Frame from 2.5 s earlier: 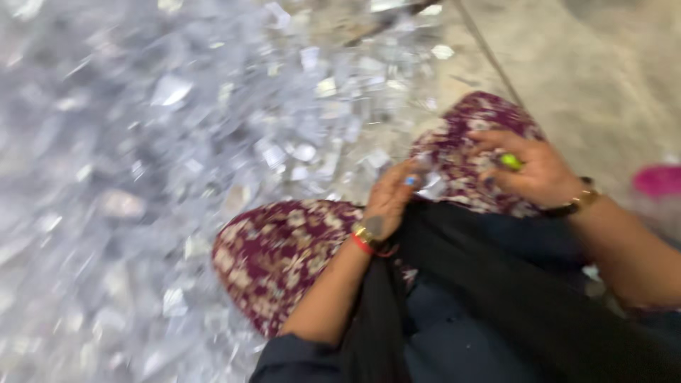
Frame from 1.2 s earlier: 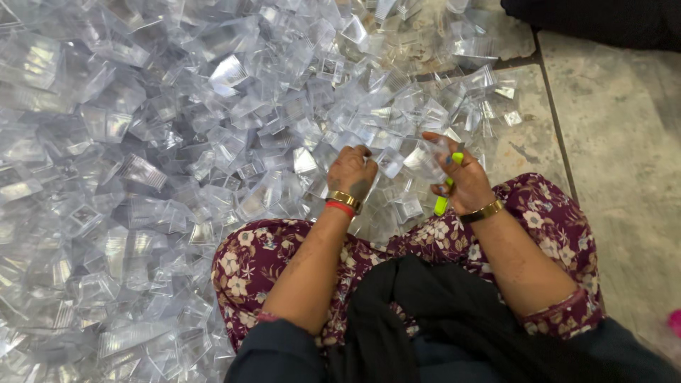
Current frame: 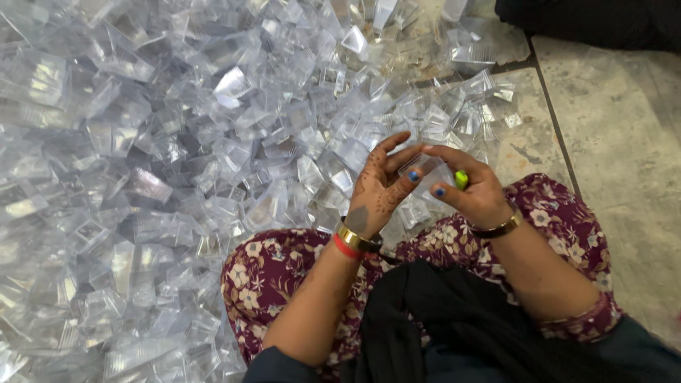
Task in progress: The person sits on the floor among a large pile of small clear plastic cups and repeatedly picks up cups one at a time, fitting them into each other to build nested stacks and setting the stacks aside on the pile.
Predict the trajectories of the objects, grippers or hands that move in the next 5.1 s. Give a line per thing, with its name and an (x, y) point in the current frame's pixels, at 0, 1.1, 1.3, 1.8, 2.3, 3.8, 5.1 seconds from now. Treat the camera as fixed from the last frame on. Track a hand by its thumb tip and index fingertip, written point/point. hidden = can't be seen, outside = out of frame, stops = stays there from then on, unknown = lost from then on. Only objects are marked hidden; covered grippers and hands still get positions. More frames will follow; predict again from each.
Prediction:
neon green utility knife: (461, 179) (433, 156) (431, 154) (426, 162) (425, 173) (431, 171) (420, 181)
clear square plastic cup: (424, 173) (376, 161) (377, 155) (377, 173) (396, 192) (398, 177) (395, 192)
left hand: (416, 175)/(405, 135) (357, 149)/(361, 127) (380, 156)/(368, 129) (371, 188)/(363, 148) (411, 221)/(390, 166) (361, 163)/(386, 152) (413, 213)/(387, 184)
right hand: (434, 191)/(429, 151) (429, 141)/(418, 143) (419, 159)/(422, 159) (431, 161)/(421, 160) (421, 231)/(415, 165) (422, 180)/(430, 178) (410, 231)/(414, 177)

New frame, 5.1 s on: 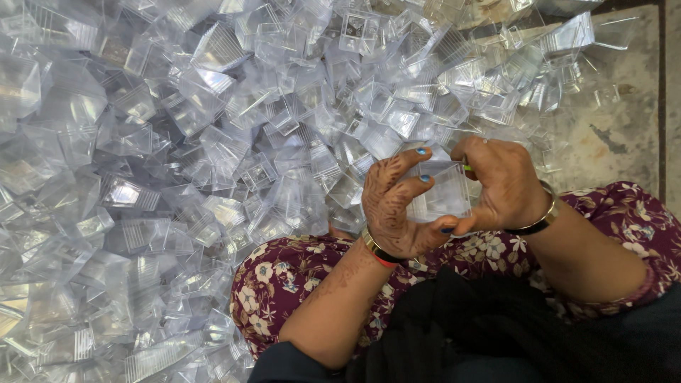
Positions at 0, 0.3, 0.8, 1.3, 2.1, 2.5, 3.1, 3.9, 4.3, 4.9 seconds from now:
neon green utility knife: (467, 169) (466, 180) (471, 174) (477, 168) (495, 152) (496, 152) (492, 153) (486, 160) (492, 163) (498, 162)
clear square plastic cup: (438, 191) (436, 186) (428, 174) (435, 167) (423, 161) (435, 159) (424, 168) (414, 169) (433, 160) (436, 161)
left hand: (460, 219)/(429, 180) (456, 212)/(422, 181) (445, 203)/(414, 165) (432, 180)/(407, 139) (380, 137)/(408, 118) (392, 142)/(418, 109) (378, 134)/(437, 125) (382, 136)/(441, 133) (405, 144)/(425, 126) (401, 144)/(428, 126)
right hand: (451, 234)/(458, 160) (440, 221)/(453, 160) (444, 197)/(465, 176) (465, 188)/(464, 167) (465, 147)/(476, 149) (471, 155)/(475, 154) (467, 155)/(471, 154) (454, 168)/(453, 143) (459, 170)/(454, 163) (472, 165)/(456, 154)

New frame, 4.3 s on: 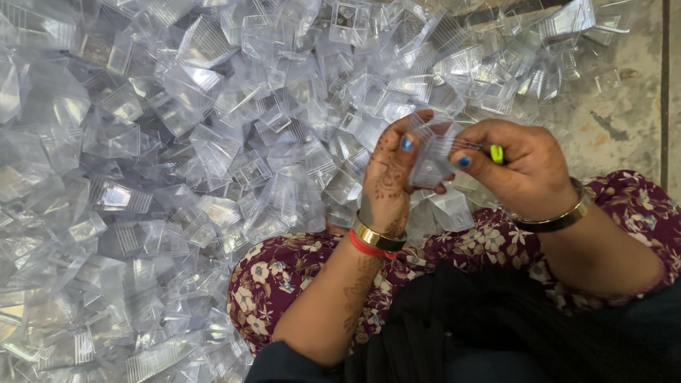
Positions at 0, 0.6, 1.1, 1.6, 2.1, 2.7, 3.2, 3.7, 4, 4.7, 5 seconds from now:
neon green utility knife: (496, 154) (502, 153) (504, 152) (549, 129) (468, 162) (491, 153) (465, 148) (461, 161) (463, 169) (464, 190) (467, 193)
clear square plastic cup: (434, 152) (438, 153) (440, 155) (431, 162) (397, 132) (426, 154) (415, 177) (435, 193) (438, 198) (435, 192) (435, 189)
left hand: (405, 137)/(426, 117) (401, 137)/(429, 118) (411, 140)/(431, 120) (407, 138)/(422, 111) (362, 134)/(363, 112) (394, 169)/(412, 115) (416, 218)/(398, 139) (461, 238)/(429, 159) (466, 246)/(433, 166) (465, 241)/(431, 164) (467, 232)/(426, 158)
right hand: (461, 162)/(456, 155) (475, 156)/(459, 145) (475, 160)/(460, 153) (553, 98)/(543, 103) (452, 157)/(442, 128) (467, 147)/(459, 115) (466, 148)/(450, 147) (455, 241)/(449, 153) (446, 237)/(452, 159) (439, 220)/(462, 176) (440, 216)/(457, 177)

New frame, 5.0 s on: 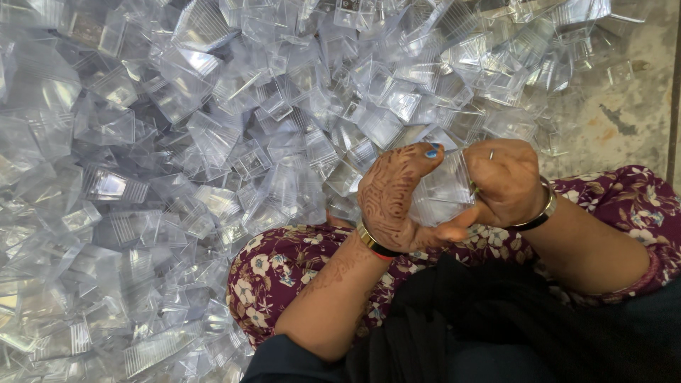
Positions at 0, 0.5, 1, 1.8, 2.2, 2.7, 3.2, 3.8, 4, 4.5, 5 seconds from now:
neon green utility knife: (475, 189) (472, 161) (470, 171) (478, 164) (481, 171) (499, 159) (493, 160) (490, 137) (489, 134) (495, 138) (483, 143)
clear square plastic cup: (443, 185) (444, 190) (442, 189) (438, 145) (448, 147) (441, 146) (465, 148) (449, 129) (445, 132) (433, 160) (435, 157)
left hand: (475, 230)/(435, 154) (470, 237)/(439, 158) (472, 240)/(438, 161) (386, 145)/(421, 110) (419, 155)/(426, 152) (405, 149)/(410, 147) (310, 131)/(336, 119) (460, 175)/(406, 98) (444, 160)/(417, 97) (406, 139)/(432, 120) (414, 148)/(429, 124)
right hand: (447, 213)/(465, 173) (448, 243)/(463, 158) (447, 243)/(470, 164) (432, 181)/(469, 123) (426, 175)/(450, 119) (427, 177)/(449, 126) (454, 160)/(466, 110) (479, 128)/(468, 112) (468, 151)/(463, 130) (469, 152)/(461, 153) (455, 165)/(452, 144)

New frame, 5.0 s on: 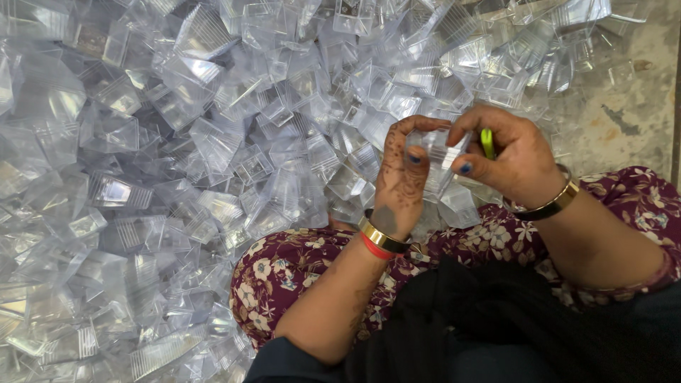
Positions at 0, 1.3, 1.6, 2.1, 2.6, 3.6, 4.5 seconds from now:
neon green utility knife: (487, 144) (466, 177) (489, 163) (496, 168) (491, 168) (475, 155) (472, 165)
clear square plastic cup: (438, 157) (425, 161) (447, 142) (456, 143) (443, 154) (438, 185) (444, 188)
left hand: (417, 149)/(432, 124) (373, 172)/(397, 118) (432, 171)/(400, 117) (343, 133)/(379, 140) (357, 129)/(390, 140) (428, 179)/(437, 155) (438, 184)/(440, 160)
right hand: (459, 166)/(455, 144) (425, 203)/(432, 139) (445, 177)/(463, 116) (445, 192)/(469, 124) (455, 188)/(453, 120) (471, 236)/(464, 146) (455, 226)/(470, 155)

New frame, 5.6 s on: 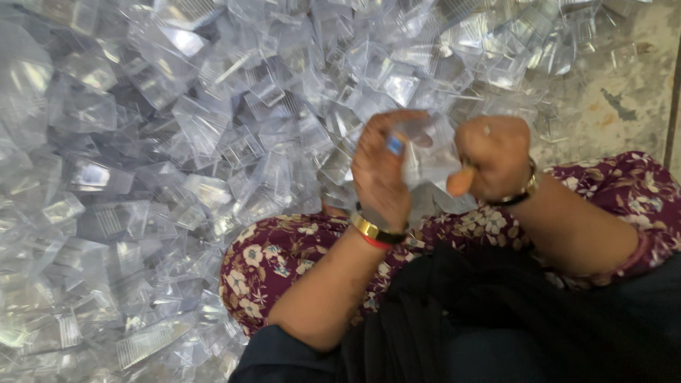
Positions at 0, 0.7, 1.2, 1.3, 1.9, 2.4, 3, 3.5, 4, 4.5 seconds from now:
neon green utility knife: hidden hidden (586, 78) (589, 96) (469, 124) (457, 105) (475, 85) (532, 143) (606, 146) (577, 111)
clear square plastic cup: (428, 152) (484, 165) hidden hidden hidden (405, 119) (417, 108) (418, 111) (614, 79) (624, 95)
clear square plastic cup: (452, 199) hidden hidden hidden hidden (410, 122) (422, 112) (423, 114) (616, 80) (627, 95)
left hand: (400, 127)/(406, 113) (468, 183)/(489, 159) (479, 186)/(506, 134) (483, 168)/(494, 113) (425, 154)/(422, 112) (424, 136)/(388, 100) (437, 120)/(395, 88) (442, 127)/(387, 99) (607, 108)/(590, 82) (563, 71)/(555, 53)
right hand: (450, 189)/(468, 155) outside/(539, 16) (601, 35)/(579, 41) (639, 35)/(615, 43) (511, 59)/(480, 83) (504, 25)/(472, 49) (500, 25)/(504, 34) (598, 74)/(562, 107) outside/(639, 111) (612, 92)/(609, 70)

